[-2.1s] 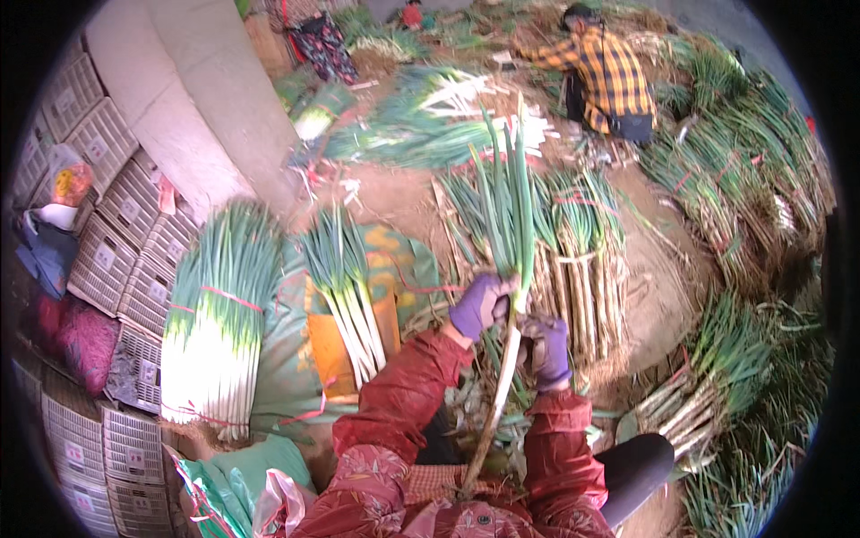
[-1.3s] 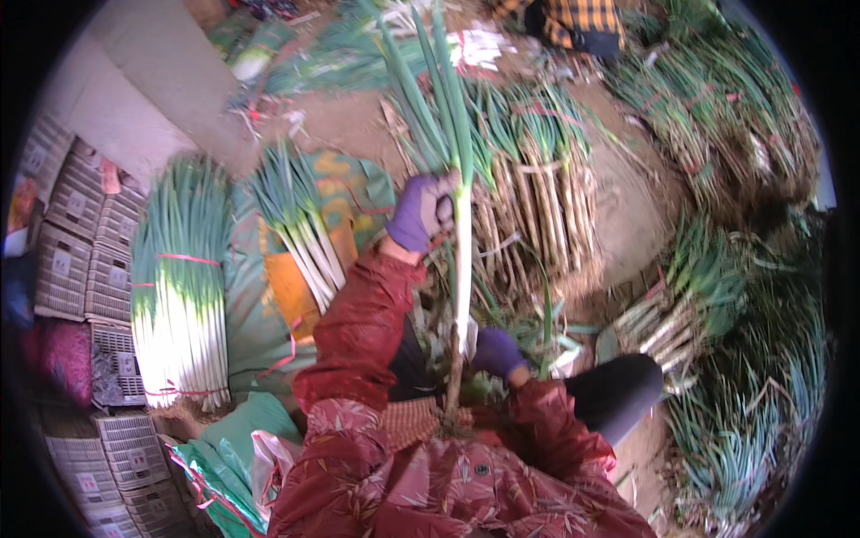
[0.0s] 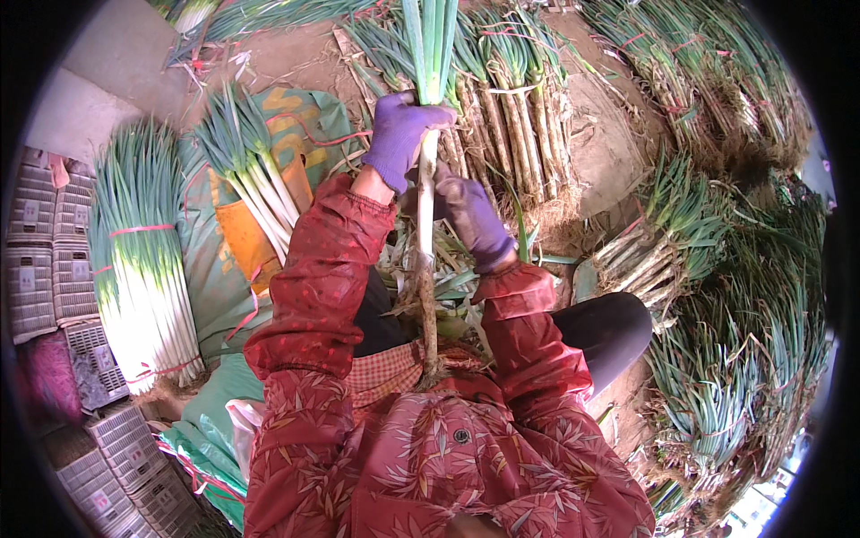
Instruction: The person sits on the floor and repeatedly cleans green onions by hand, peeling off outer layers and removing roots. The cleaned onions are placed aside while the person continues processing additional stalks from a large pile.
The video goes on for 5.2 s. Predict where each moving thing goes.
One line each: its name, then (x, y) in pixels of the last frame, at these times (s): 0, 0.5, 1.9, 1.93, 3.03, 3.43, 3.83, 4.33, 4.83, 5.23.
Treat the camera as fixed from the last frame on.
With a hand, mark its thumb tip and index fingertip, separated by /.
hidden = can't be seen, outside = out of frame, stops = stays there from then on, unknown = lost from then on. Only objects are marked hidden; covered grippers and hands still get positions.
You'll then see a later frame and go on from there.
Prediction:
green onion: (427, 161) (404, 141) (439, 162) (440, 163) (415, 155) (389, 150) (344, 159) (315, 163) (348, 149) (348, 153)
left hand: (445, 112)/(446, 106) (407, 86)/(408, 84) (443, 110)/(457, 110) (445, 113)/(458, 112) (416, 100)/(430, 98) (374, 84)/(379, 81) (328, 95)/(334, 93) (298, 85)/(302, 81) (355, 92)/(357, 102) (361, 90)/(361, 94)
right hand: (442, 187)/(427, 165) (462, 245)/(461, 220) (425, 189)/(428, 195) (425, 187)/(430, 191) (423, 273)/(413, 258) (509, 370)/(500, 358) (541, 441)/(540, 448) (445, 312)/(447, 280) (479, 358)/(478, 342) (439, 289)/(443, 264)

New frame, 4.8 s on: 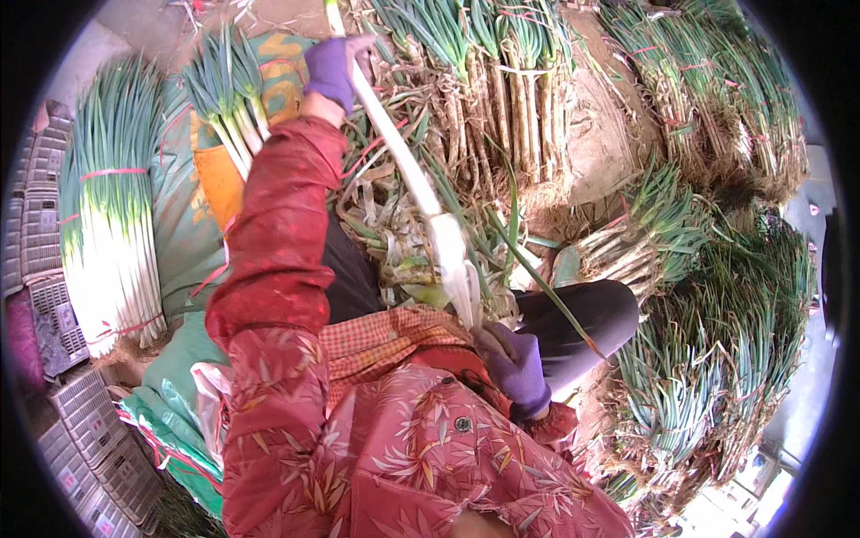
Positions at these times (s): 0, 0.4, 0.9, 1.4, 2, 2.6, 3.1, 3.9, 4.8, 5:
green onion: (365, 94) (378, 93) (362, 88) (279, 77) (257, 146) (253, 130) stops
green onion: hidden hidden hidden hidden hidden (473, 99) (462, 115) (724, 268) hidden hidden
left hand: (383, 39)/(381, 50) (389, 38)/(386, 44) (364, 32)/(365, 35) (262, 23)/(261, 34) (272, 154)/(259, 159) (290, 158)/(278, 148) (445, 118)/(439, 136) (681, 182)/(667, 175) (468, 291)/(475, 264) (468, 288)/(474, 265)
right hand: (479, 327)/(477, 310) (445, 251)/(453, 225) (434, 224)/(448, 171) (466, 271)/(461, 272) (438, 284)/(452, 260) (480, 154)/(491, 147) (476, 195)/(475, 193) (666, 314)/(658, 306) (474, 161)/(481, 157) (448, 150)/(467, 138)

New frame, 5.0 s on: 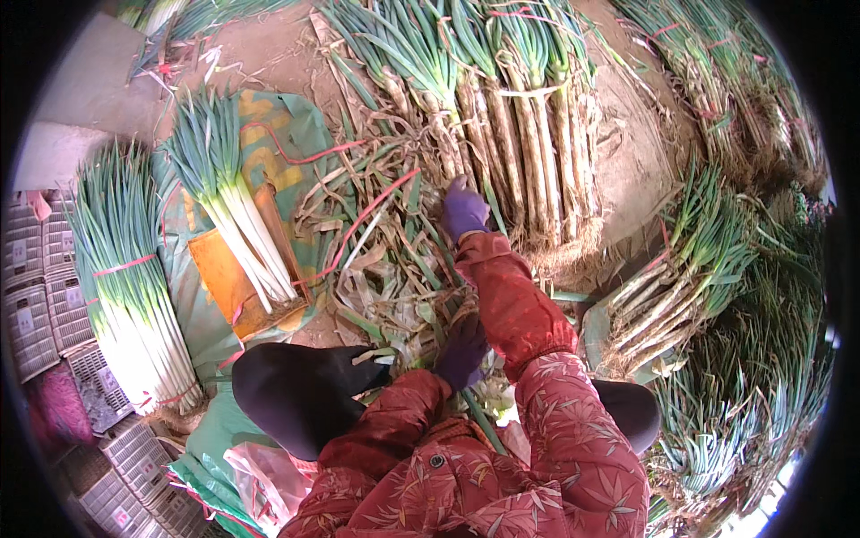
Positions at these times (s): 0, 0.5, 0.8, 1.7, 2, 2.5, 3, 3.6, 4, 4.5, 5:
thick green onion: (442, 128) (452, 163) (459, 253) (475, 290) (483, 297) (515, 343) (544, 366) (517, 334) (493, 306) (484, 321) (488, 330)
left hand: (481, 358)/(488, 333) (449, 232)/(452, 231) (442, 199)/(456, 188) (458, 210)/(465, 208) (474, 238)/(480, 235) (489, 270)/(476, 280) (474, 182)/(471, 211) (484, 217)/(505, 224) (488, 225)/(496, 232) (465, 223)/(477, 237) (470, 235)/(469, 253)
right hand: (449, 200)/(469, 181) (509, 293)/(512, 285) (514, 393)/(511, 366) (502, 380)/(487, 379) (505, 362)/(494, 373) (519, 420)/(513, 406) (531, 441)/(527, 414) (520, 429)/(509, 411) (487, 330)/(496, 319) (491, 304)/(501, 314) (517, 297)/(495, 293)

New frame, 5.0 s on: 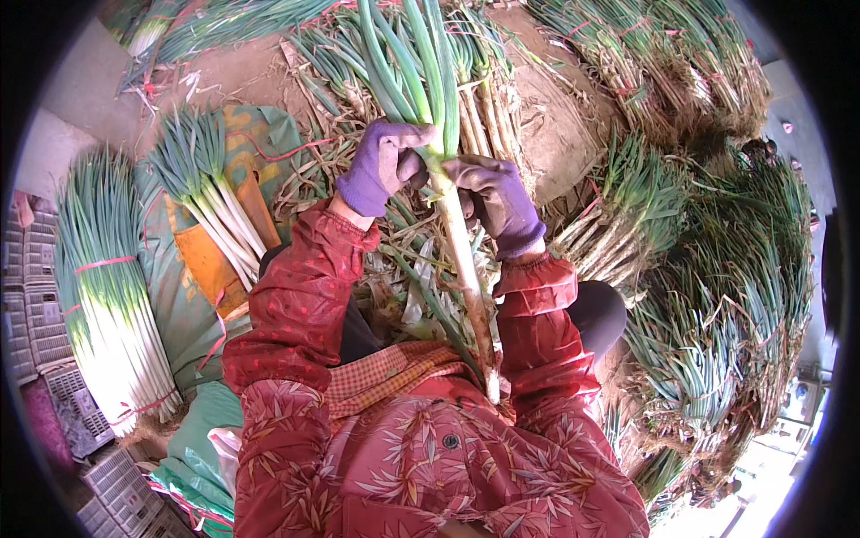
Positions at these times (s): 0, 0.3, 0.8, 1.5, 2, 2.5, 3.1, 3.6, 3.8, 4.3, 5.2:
thick green onion: (446, 195) (435, 200) (437, 186) (431, 197) (430, 192) (430, 192) (435, 180) (428, 190) (416, 180) (413, 180) (390, 165)
left hand: (424, 129)/(425, 146) (409, 132)/(410, 143) (418, 121)/(425, 130) (418, 128)/(423, 130) (406, 123)/(411, 140) (411, 123)/(407, 145) (413, 113)/(431, 116) (412, 117)/(428, 120) (386, 110)/(404, 113) (384, 94)/(390, 109) (381, 93)/(400, 104)
right hand: (461, 165)/(447, 174) (448, 213)/(456, 218) (437, 224)/(441, 220) (435, 191)/(447, 197) (480, 240)/(477, 244) (423, 233)/(413, 230) (453, 203)/(430, 213) (432, 166)/(445, 178) (437, 256)/(453, 261) (430, 222)/(436, 224) (426, 246)/(405, 235)

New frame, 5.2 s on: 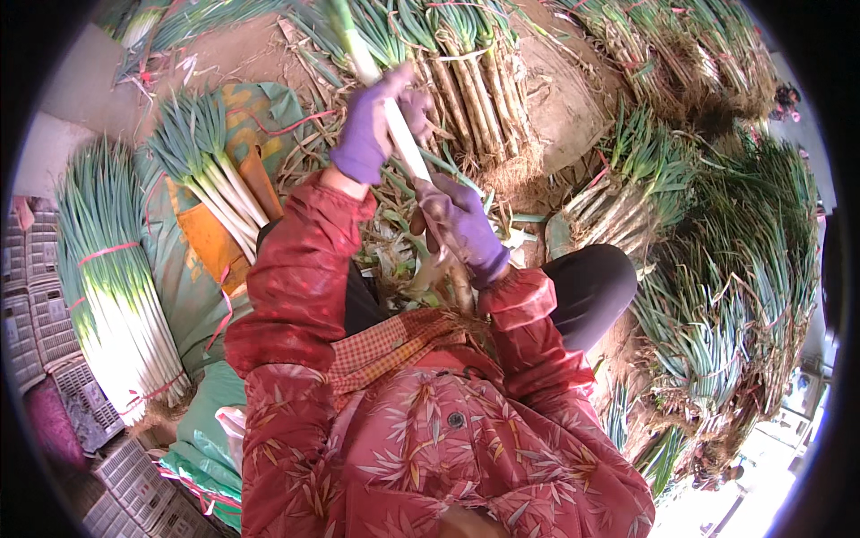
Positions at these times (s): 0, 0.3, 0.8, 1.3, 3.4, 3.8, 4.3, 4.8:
thick green onion: (398, 128) (417, 140) (352, 122) (367, 139) hidden hidden hidden hidden
green onion with curved root end: hidden hidden hidden hidden (397, 93) (398, 137) (425, 135) (434, 127)
left hand: (387, 57)/(406, 69) (427, 74)/(432, 91) (340, 45)/(342, 61) (355, 57)/(361, 73) (315, 165)/(313, 163) (396, 114)/(404, 137) (409, 73)/(426, 91) (414, 93)/(418, 98)
right hand: (436, 208)/(414, 198) (463, 267)/(459, 255) (522, 373)/(530, 339) (468, 327)/(468, 293) (422, 147)/(430, 147) (430, 262)/(450, 254) (459, 154)/(447, 143) (464, 182)/(443, 196)

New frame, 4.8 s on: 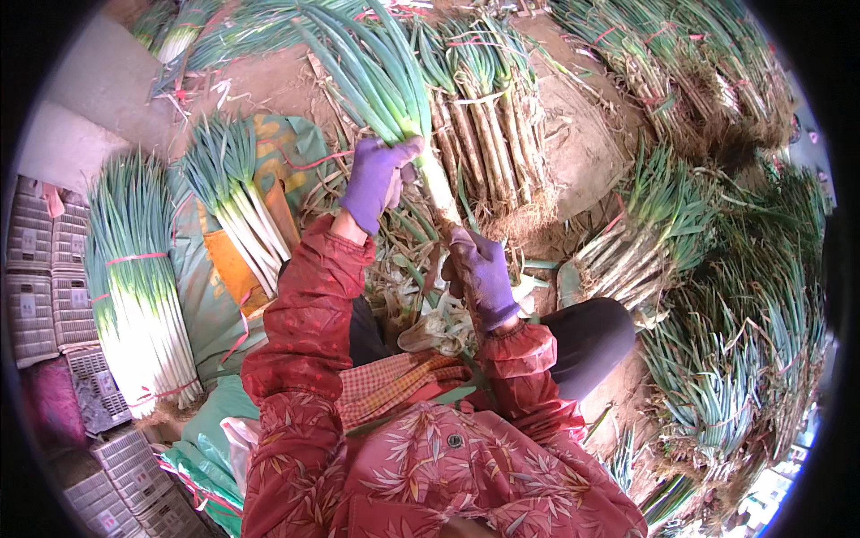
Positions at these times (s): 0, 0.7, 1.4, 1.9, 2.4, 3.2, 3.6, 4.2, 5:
green onion with curved root end: (433, 178) (429, 195) (414, 199) (396, 190) (352, 173) (377, 173) (363, 186) (374, 194) (307, 172)
left hand: (414, 144)/(419, 148) (414, 135)/(427, 149) (404, 135)/(410, 150) (366, 120)/(389, 136) (317, 99)/(327, 103) (379, 114)/(383, 130) (380, 122)/(398, 130) (376, 124)/(393, 135) (290, 120)/(299, 109)
right hand: (459, 232)/(441, 245) (465, 262)/(457, 265) (428, 197)/(417, 189) (474, 366)/(480, 365) (431, 302)/(423, 281) (398, 299)/(395, 267) (396, 285)/(371, 263) (421, 293)/(411, 296) (527, 424)/(533, 402)

